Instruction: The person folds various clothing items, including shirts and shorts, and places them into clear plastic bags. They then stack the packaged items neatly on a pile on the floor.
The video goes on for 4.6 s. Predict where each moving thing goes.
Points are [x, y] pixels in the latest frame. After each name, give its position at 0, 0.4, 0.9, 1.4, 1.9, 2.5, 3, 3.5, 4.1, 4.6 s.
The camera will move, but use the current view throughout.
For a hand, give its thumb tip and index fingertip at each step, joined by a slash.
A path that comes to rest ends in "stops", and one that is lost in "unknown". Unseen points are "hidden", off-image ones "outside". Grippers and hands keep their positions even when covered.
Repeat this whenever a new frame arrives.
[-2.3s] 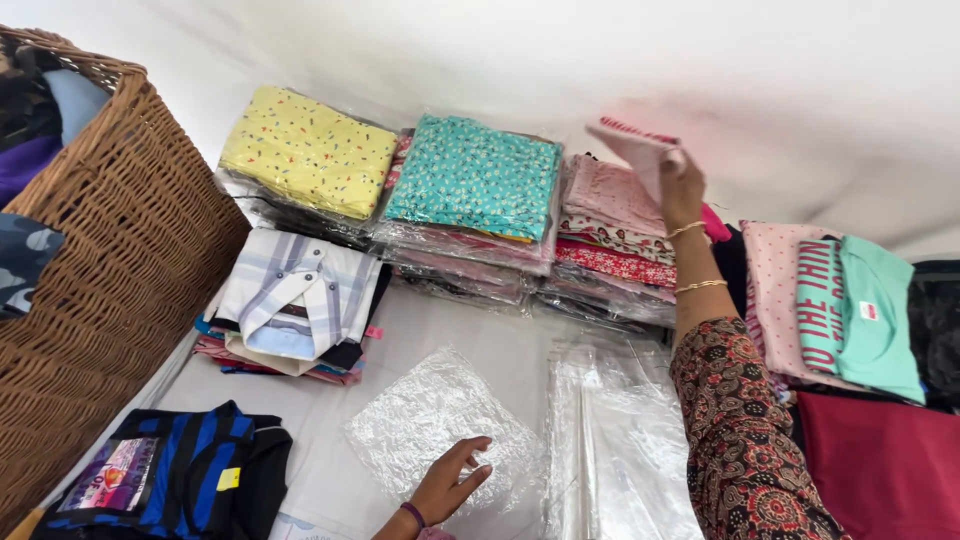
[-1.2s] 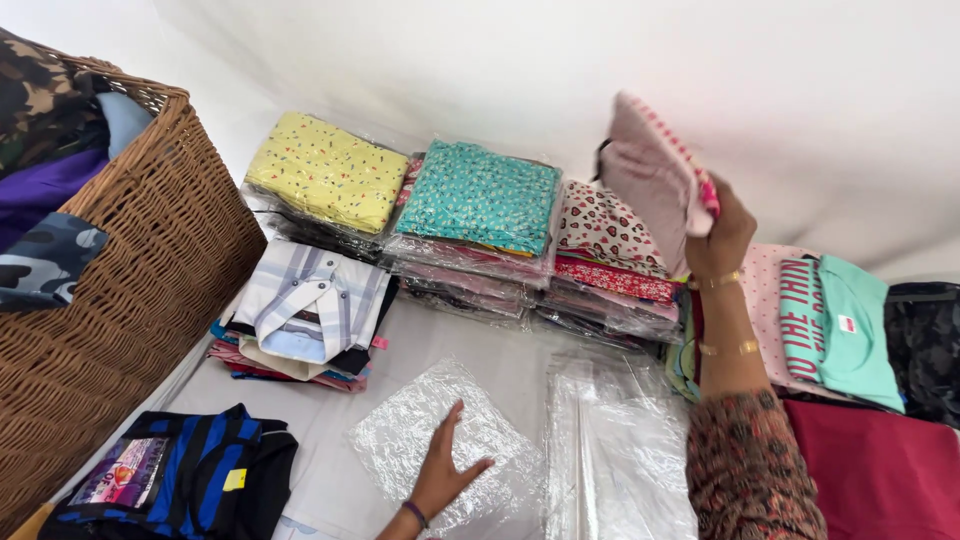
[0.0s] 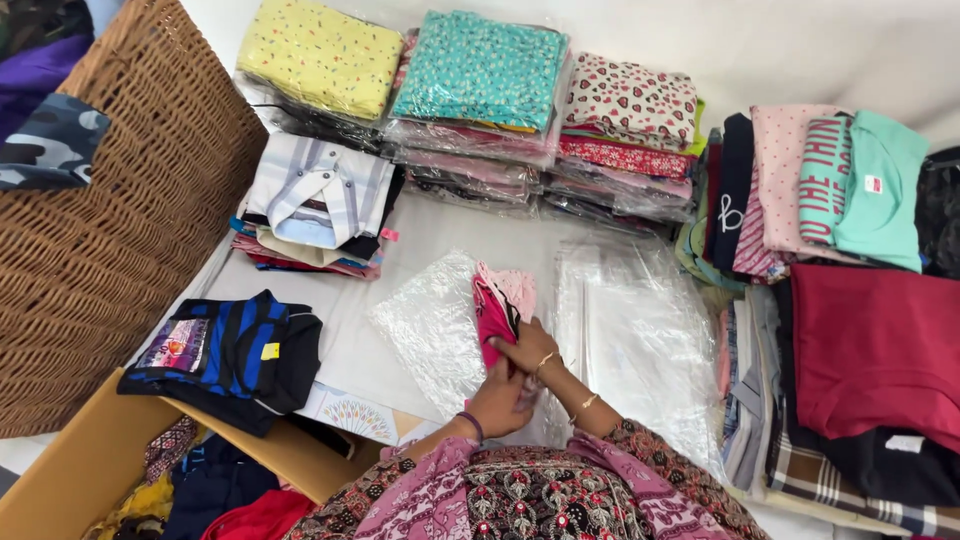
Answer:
pink folded clothing set: [502, 318] [588, 283] [660, 317] [615, 337] [565, 352] [644, 329] [508, 338] [609, 314] [537, 393] [562, 337]
clear plastic bag: [435, 327] [435, 327] [470, 285] [474, 292] [465, 286] [462, 290] [447, 327] [455, 310] [467, 279] [519, 277]
left hand: [526, 405]/[525, 367] [491, 403]/[502, 367] [481, 345]/[485, 331] [494, 355]/[494, 342] [477, 317]/[481, 307] [413, 325]/[418, 321] [412, 368]/[388, 323] [407, 326]/[409, 314] [497, 309]/[500, 309] [524, 328]/[538, 310]
right hand: [490, 340]/[509, 332] [572, 299]/[596, 285] [644, 346]/[665, 326] [610, 374]/[629, 348] [565, 397]/[574, 368] [632, 353]/[648, 338] [519, 370]/[526, 348] [601, 346]/[624, 319] [557, 425]/[567, 399] [558, 380]/[561, 350]

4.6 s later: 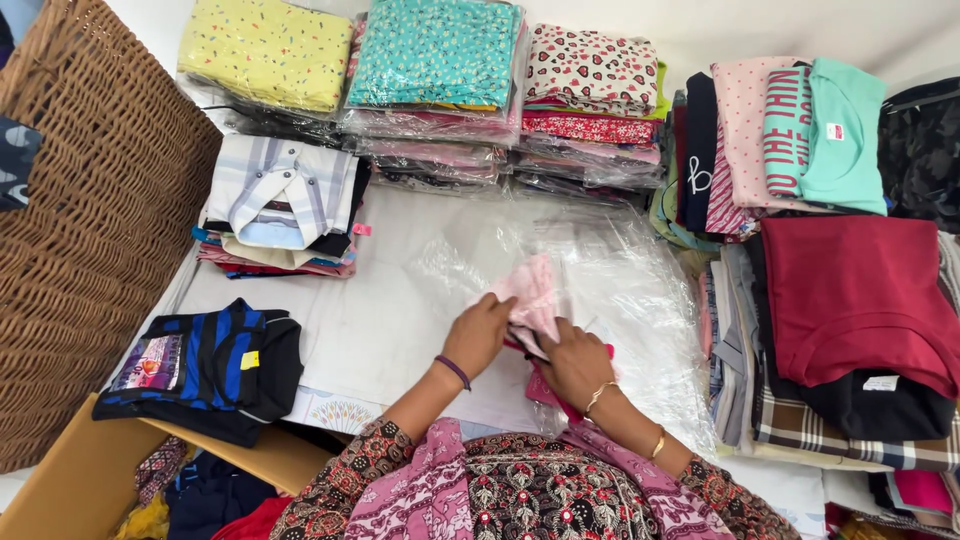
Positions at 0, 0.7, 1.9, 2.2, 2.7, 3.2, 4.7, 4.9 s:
pink folded clothing set: [540, 322] [468, 293] [470, 288] [462, 308] [486, 313] [481, 345] [414, 292] [412, 290]
clear plastic bag: [480, 267] [459, 278] [470, 288] [462, 304] [483, 313] [482, 329] [426, 294] [425, 292]
left hand: [501, 317]/[513, 297] [512, 347]/[498, 309] [400, 307]/[387, 275] [340, 313]/[318, 272] [494, 366]/[457, 311] [449, 354]/[443, 316] [459, 339]/[456, 339] [446, 335]/[444, 338]
right hand: [540, 366]/[541, 335] [486, 349]/[494, 322] [546, 249]/[554, 222] [571, 232]/[577, 220] [551, 269]/[559, 265] [533, 337]/[547, 284] [512, 328]/[510, 326] [522, 332]/[517, 330]

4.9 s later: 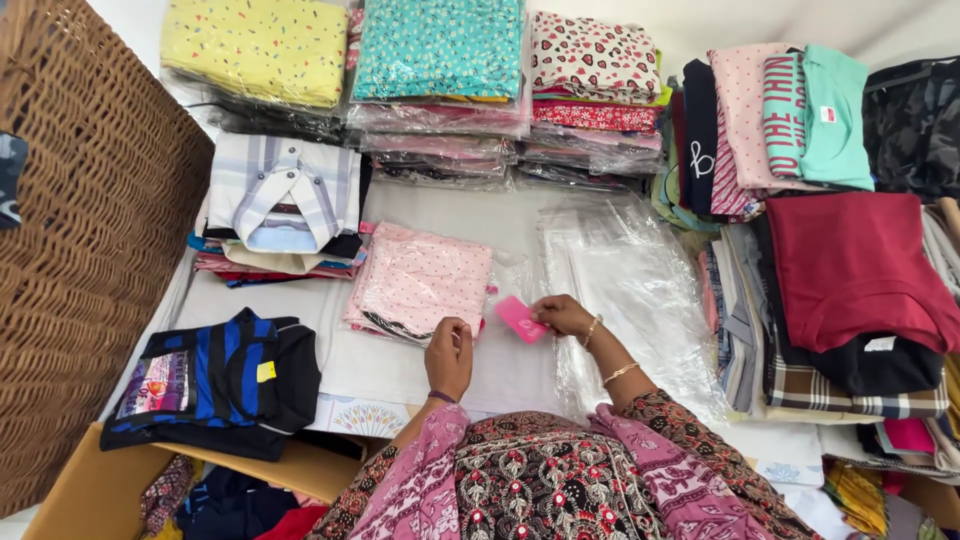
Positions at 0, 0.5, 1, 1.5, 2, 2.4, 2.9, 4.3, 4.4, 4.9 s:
pink folded clothing set: [425, 282] [425, 284] [511, 339] [528, 409] [520, 409] [516, 402] [489, 282] [264, 56] [265, 42] [262, 44]
clear plastic bag: [438, 283] [437, 286] [511, 347] [528, 405] [520, 404] [515, 399] [489, 282] [261, 59] [262, 44] [261, 48]
left hand: [467, 325]/[464, 328] [481, 373]/[480, 330] [457, 348]/[475, 339] [440, 441]/[472, 415] [434, 408]/[422, 362] [434, 416]/[451, 415] [451, 292]/[444, 266] [207, 61]/[174, 93] [240, 43]/[175, 51] [326, 40]/[275, 1]
right hand: [535, 317]/[530, 315] [524, 299]/[517, 282] [572, 340]/[597, 267] [622, 404]/[579, 379] [592, 385]/[570, 375] [571, 416]/[548, 380] [535, 203]/[526, 202] [501, 329]/[503, 285] stops

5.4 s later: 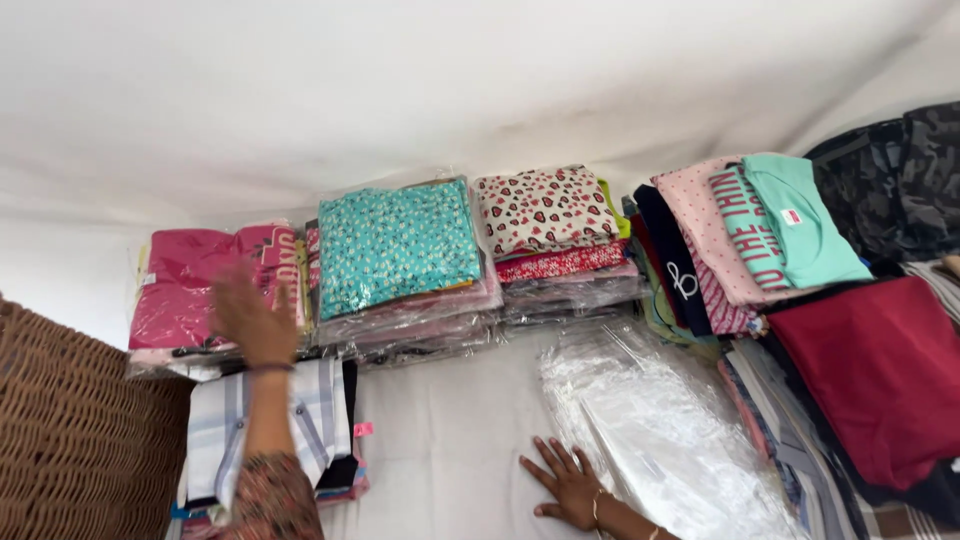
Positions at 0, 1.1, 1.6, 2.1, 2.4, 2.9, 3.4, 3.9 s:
left hand: [288, 281]/[239, 258] [532, 526]/[531, 498] outside [524, 501]/[531, 457] [497, 486]/[510, 467] [442, 433]/[440, 406] [487, 495]/[468, 449] [513, 523]/[487, 468]
right hand: [534, 517]/[523, 459] outside [609, 515]/[607, 473] [621, 487]/[617, 440] [583, 487]/[571, 454] outside/[550, 527] [549, 276]/[544, 260] [541, 198]/[544, 194]

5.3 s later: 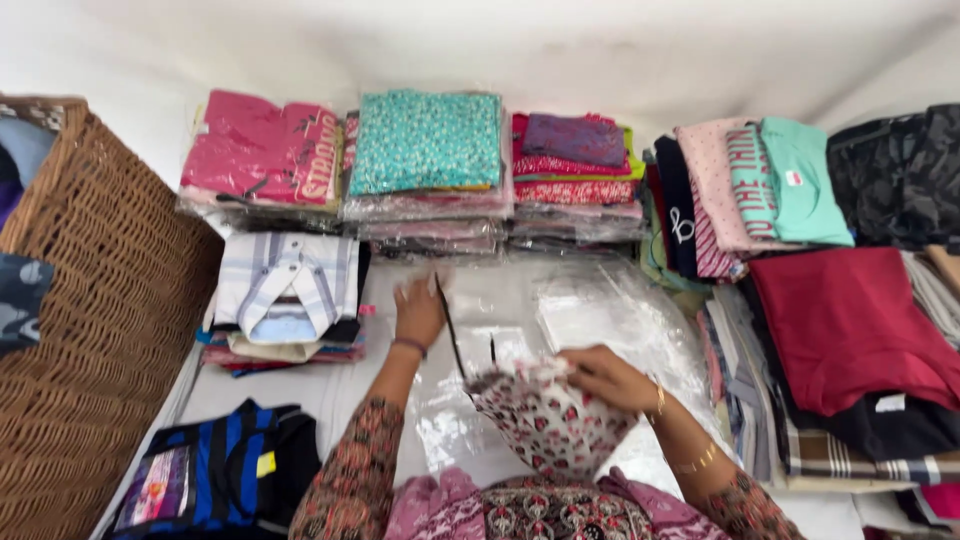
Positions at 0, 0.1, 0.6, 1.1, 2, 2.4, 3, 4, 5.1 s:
clear plastic bag: [468, 368] [468, 368] [468, 368] [468, 368] [468, 368] [461, 345] [453, 336] [472, 339] [449, 366]
heart-print white shorts: [552, 420] [535, 397] [481, 340] [472, 349] [498, 355] [571, 334] [596, 349] [546, 409] [495, 367]
left hand: [444, 300]/[440, 279] [431, 269]/[402, 238] [439, 377]/[411, 366] [485, 410]/[486, 356] [523, 427]/[524, 414] [465, 397]/[457, 401] [484, 401]/[485, 396] [512, 363]/[519, 350] [527, 398]/[533, 374]
right hand: [565, 372]/[549, 366] [554, 349]/[538, 344] [513, 350]/[530, 319] [509, 342]/[515, 315] [504, 372]/[508, 359] [580, 357]/[578, 342] [606, 375]/[606, 357] [568, 432]/[555, 425] [531, 405]/[534, 393]

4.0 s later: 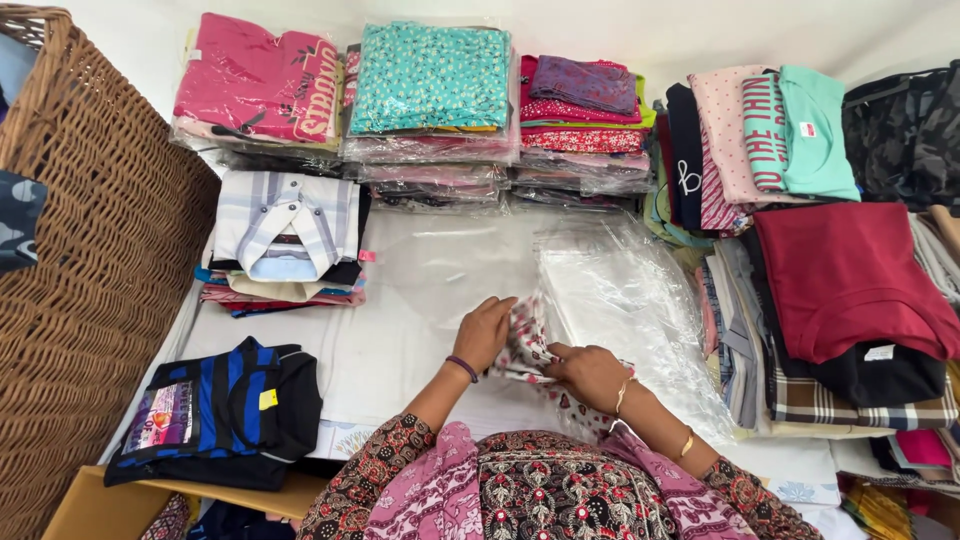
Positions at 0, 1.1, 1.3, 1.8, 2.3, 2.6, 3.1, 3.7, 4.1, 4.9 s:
clear plastic bag: [473, 278] [432, 327] [422, 324] [451, 310] [439, 319] [430, 311] [421, 302] [414, 305] [418, 302] [411, 255]
heart-print white shorts: [540, 360] [490, 322] [491, 315] [487, 329] [476, 328] [483, 319] [473, 326] [459, 313] [454, 302] [445, 284]
left hand: [508, 313]/[516, 301] [522, 347]/[529, 325] [522, 348]/[528, 329] [472, 374]/[437, 347] [482, 395]/[429, 347] [474, 390]/[435, 357] [456, 367]/[415, 334] [456, 388]/[432, 349] [466, 379]/[452, 353] [456, 368]/[456, 368]
right hand: [560, 382]/[548, 375] [525, 359]/[527, 347] [515, 344]/[518, 332] [535, 343]/[522, 328] [517, 355]/[500, 347] [486, 367]/[474, 343] [467, 380]/[493, 371] [482, 357]/[498, 345] [481, 347]/[496, 338] [456, 343]/[438, 319]

